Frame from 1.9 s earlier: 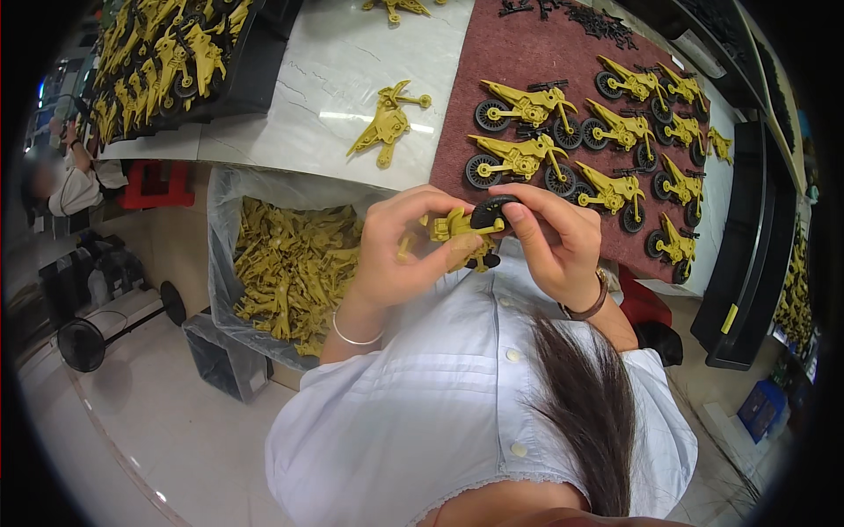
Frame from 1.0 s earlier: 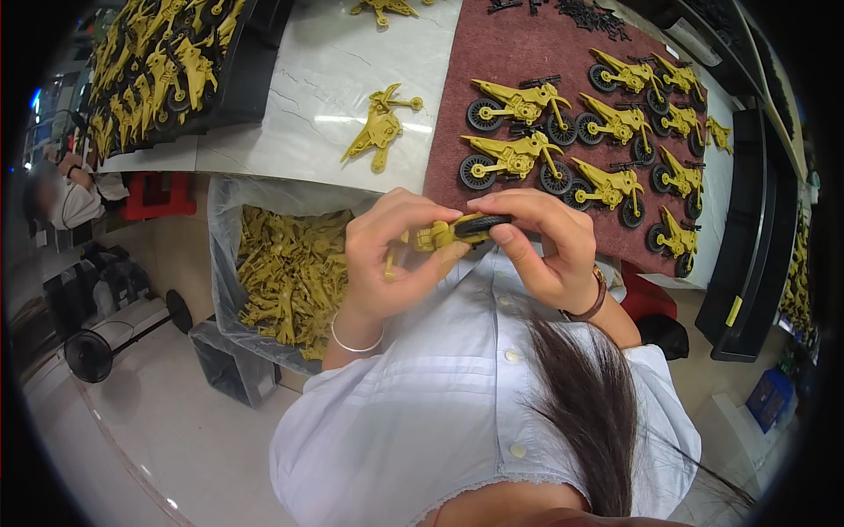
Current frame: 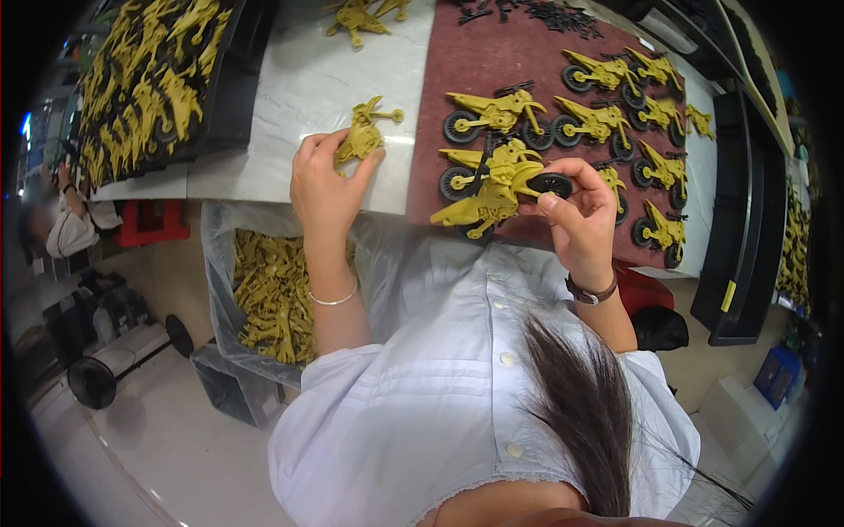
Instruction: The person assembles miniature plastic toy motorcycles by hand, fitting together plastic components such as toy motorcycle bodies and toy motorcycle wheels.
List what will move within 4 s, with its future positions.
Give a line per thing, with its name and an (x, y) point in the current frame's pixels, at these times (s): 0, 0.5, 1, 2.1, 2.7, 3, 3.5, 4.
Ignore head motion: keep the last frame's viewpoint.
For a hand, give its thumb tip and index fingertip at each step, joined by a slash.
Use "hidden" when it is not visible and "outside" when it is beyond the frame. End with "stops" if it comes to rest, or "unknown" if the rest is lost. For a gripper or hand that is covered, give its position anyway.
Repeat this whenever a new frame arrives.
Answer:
yellow toy motorcycle: (493, 195) (526, 189) (541, 203) (529, 202) (524, 200) (532, 205) (545, 210) (552, 218)
left hand: (377, 155)/(343, 132) (474, 219)/(483, 170) (491, 225)/(491, 191) (490, 218)/(486, 196) (486, 216)/(482, 195) (489, 224)/(486, 198) (495, 231)/(502, 190) (513, 238)/(512, 198)
right hand: (538, 201)/(541, 174) (565, 230)/(580, 181) (567, 232)/(579, 200) (583, 206)/(567, 202) (579, 202)/(564, 204) (582, 208)/(570, 196) (566, 233)/(572, 194) (563, 228)/(574, 201)

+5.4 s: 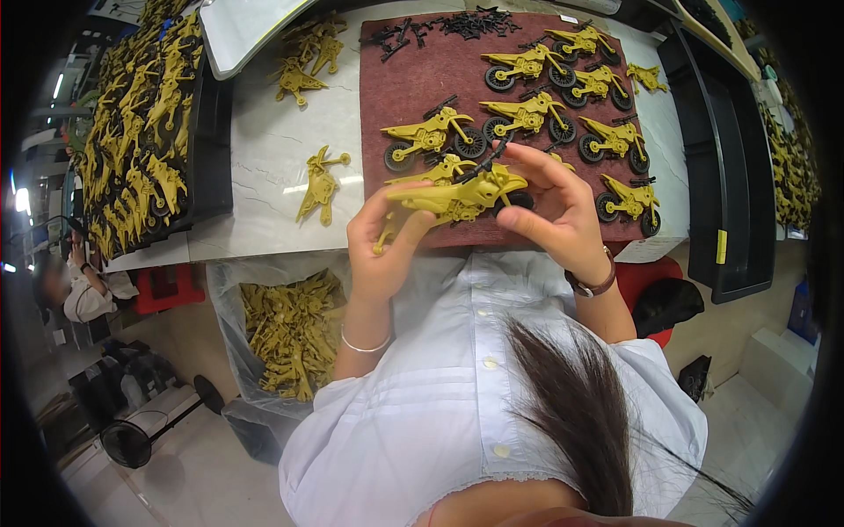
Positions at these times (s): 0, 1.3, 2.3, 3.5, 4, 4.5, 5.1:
yellow toy motorcycle: (462, 198) (419, 75) (427, 77) stops
yellow toy motorcycle: (435, 174) (435, 174) (435, 174) (445, 188) (547, 187) (555, 206) (551, 179)
yellow toy motorcycle: (554, 163) (554, 163) (554, 163) (554, 163) (554, 163) (565, 179) (560, 154)
yellow toy motorcycle: (597, 82) (597, 82) (597, 82) (597, 82) (597, 82) (587, 88) (595, 106)
yellow toy motorcycle: (616, 138) (616, 138) (616, 138) (614, 136) (606, 137) (594, 104) (597, 122)
yellow toy motorcycle: (632, 199) (632, 199) (632, 199) (620, 156) (608, 157) (602, 118) (604, 139)
yellow motorcycle body without wheels: (320, 186) (320, 186) (304, 170) (278, 160) stops
left hand: (431, 215)/(425, 186) (301, 199)/(281, 175) (343, 151)/(312, 133) (439, 215)/(425, 167) (550, 214)/(549, 158) (539, 231)/(536, 158) (525, 201)/(531, 132)
right hand: (494, 228)/(503, 144) (438, 69)/(453, 33) (441, 237)/(430, 197) (623, 182)/(628, 149) (626, 184)/(614, 136) (619, 131)/(587, 79) (626, 144)/(602, 105)

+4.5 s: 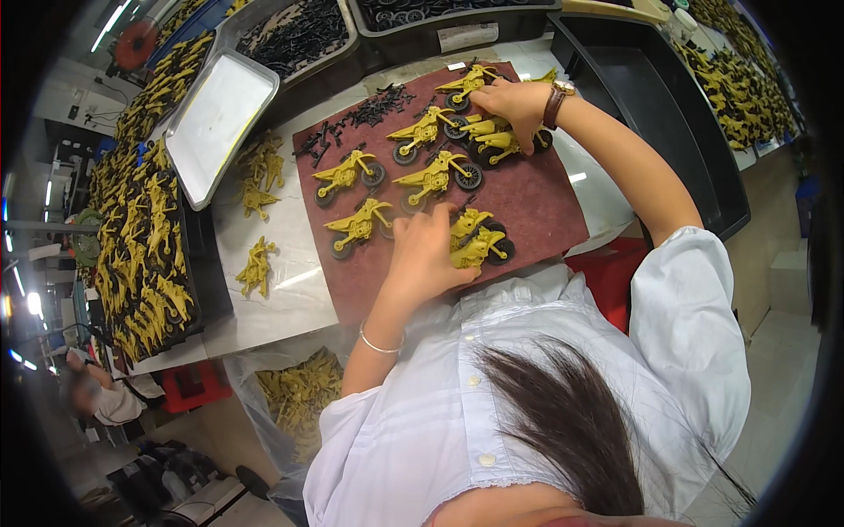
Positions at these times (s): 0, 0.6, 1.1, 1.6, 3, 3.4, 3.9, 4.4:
yellow toy motorcycle: (477, 246) (471, 224) (423, 217) (428, 214) (445, 226) (434, 210) (431, 215) (427, 206)
yellow toy motorcycle: (467, 224) (462, 201) (419, 196) (414, 195) (419, 201) (426, 191) (422, 195) (425, 187)
yellow toy motorcycle: (483, 126) (495, 140) (495, 140) (495, 121) (485, 126) (498, 154) (642, 52) (628, 39)
yellow toy motorcycle: (496, 137) (502, 154) (503, 153) (505, 135) (495, 140) (506, 166) (643, 62) (629, 50)
yellow toy motorcycle: (506, 148) (514, 166) (515, 164) (520, 149) (507, 155) (516, 176) (646, 72) (631, 58)
left hand: (474, 272)/(452, 211) (456, 250)/(441, 190) (431, 245)/(408, 187) (398, 306)/(388, 289) (444, 248)/(422, 229) (439, 235)/(410, 198) (434, 237)/(409, 197) (438, 230)/(412, 188)
right hand: (530, 150)/(487, 115) (542, 159)/(506, 134) (544, 160)/(498, 128) (554, 244)/(549, 224) (538, 160)/(480, 117) (532, 162)/(499, 141) (656, 78)/(635, 42) (642, 69)/(636, 31)

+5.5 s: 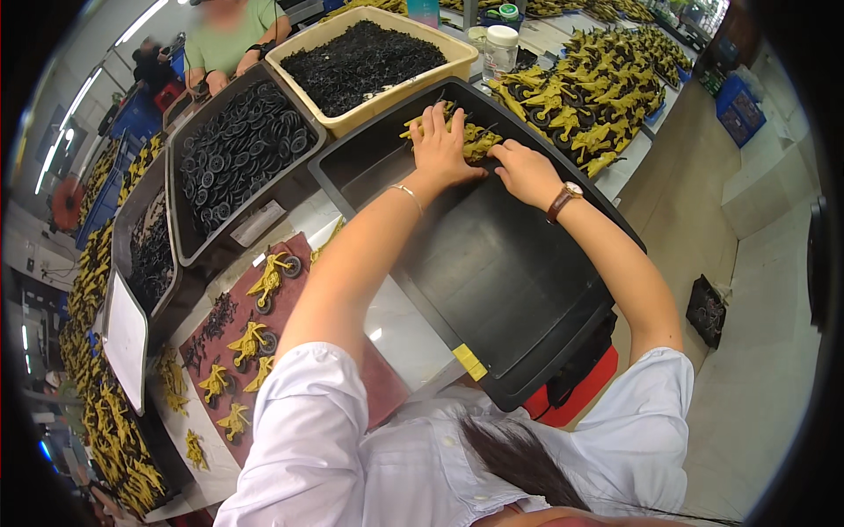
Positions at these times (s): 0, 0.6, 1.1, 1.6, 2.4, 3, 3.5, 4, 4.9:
yellow toy motorcycle: (251, 341) (251, 341) (251, 341) (251, 341) (251, 341) (251, 341) (260, 330) (249, 330) (445, 121)
yellow toy motorcycle: (262, 373) (262, 373) (262, 373) (262, 373) (273, 371) (265, 380) (261, 345) (251, 346) (467, 133)
yellow toy motorcycle: (272, 277) (272, 277) (272, 277) (272, 277) (281, 271) (287, 354) (340, 383) (377, 353) (505, 185)
left hand: (482, 176)/(457, 109) (426, 121)/(443, 129) (404, 118)/(437, 115) (244, 207)/(258, 212) (290, 381)/(271, 367) (278, 391)/(254, 357) (265, 354)/(248, 332) (256, 357)/(237, 318) (481, 135)/(473, 126)
right hand: (498, 177)/(496, 158) (464, 174)/(490, 162) (467, 159)/(488, 148) (506, 163)/(509, 153) (302, 259)/(276, 249) (320, 335)/(312, 328) (369, 374)/(364, 369) (420, 330)/(402, 324) (523, 190)/(516, 170)

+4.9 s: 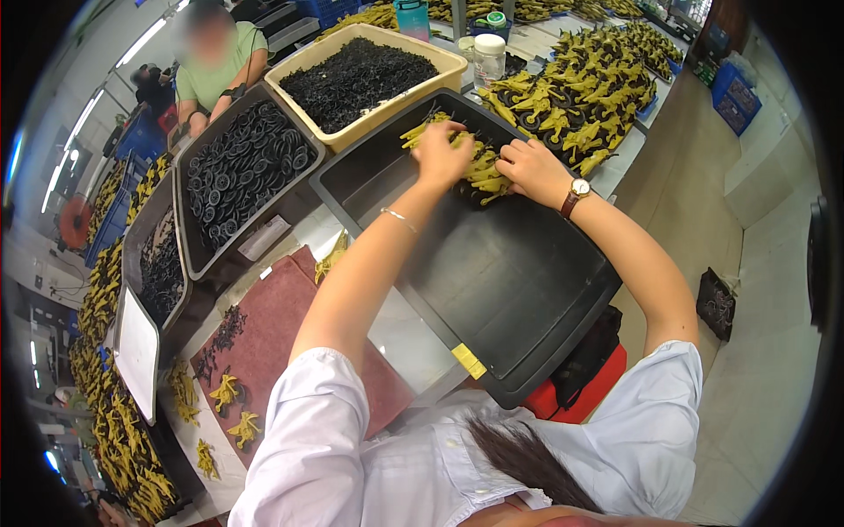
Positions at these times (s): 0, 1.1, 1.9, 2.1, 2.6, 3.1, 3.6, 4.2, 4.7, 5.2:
yellow toy motorcycle: (455, 140) (440, 136) (437, 138) (431, 136) (431, 136) (431, 136) (442, 136) (439, 136) (427, 138) (427, 138)
yellow toy motorcycle: (419, 130) (419, 130) (450, 145) stops
yellow toy motorcycle: (434, 143) (434, 143) (434, 143) (459, 148) (466, 146) (460, 147) stops
yellow toy motorcycle: (443, 149) (443, 149) (443, 149) (465, 156) (473, 151) (474, 144) (463, 153) stops
left hand: (468, 140)/(460, 133) (418, 113)/(415, 115) (445, 156)/(428, 140) (478, 195)/(451, 150) (474, 208)/(461, 151) (468, 195)/(466, 141) (420, 133)/(390, 154) (420, 136)/(427, 144) (357, 138)/(385, 141) (217, 413)/(213, 403)
right hand: (514, 191)/(505, 172) (509, 191)/(494, 170) (514, 188)/(506, 172) (512, 187)/(503, 172) (512, 185)/(503, 166) (511, 184)/(499, 171) (512, 182)/(500, 172) (516, 186)/(498, 155) (519, 188)/(497, 152) (283, 321)/(268, 306)

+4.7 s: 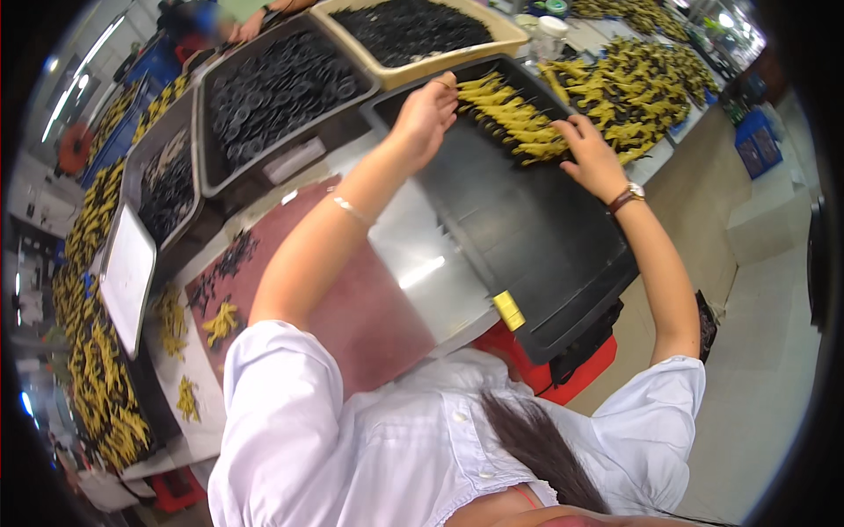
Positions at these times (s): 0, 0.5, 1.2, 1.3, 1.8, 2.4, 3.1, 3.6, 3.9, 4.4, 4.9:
yellow toy motorcycle: (222, 321) (222, 321) (207, 326) (241, 378) (410, 252) (557, 161) (553, 157) hidden hidden hidden hidden
yellow toy motorcycle: (238, 364) (238, 364) (243, 379) (230, 386) (428, 266) (564, 175) (565, 167) hidden hidden hidden hidden
left hand: (435, 75)/(457, 86) (213, 341)/(209, 329) (257, 383)/(242, 363) (245, 372)/(236, 355) (314, 325)/(327, 277) (346, 320)/(361, 299) (189, 413)/(187, 393) (283, 479)/(261, 489) (266, 470)/(241, 478) (254, 483)/(239, 485) (345, 508)/(307, 499)
right hand: (568, 164)/(558, 126) (319, 241)/(306, 222) (238, 339)/(220, 321) (265, 378)/(240, 372) (457, 268)/(443, 250) (580, 180)/(574, 156) (581, 174)/(570, 135) (454, 270)/(434, 233) (350, 351)/(318, 334) (312, 382)/(286, 364) (287, 374)/(263, 353)

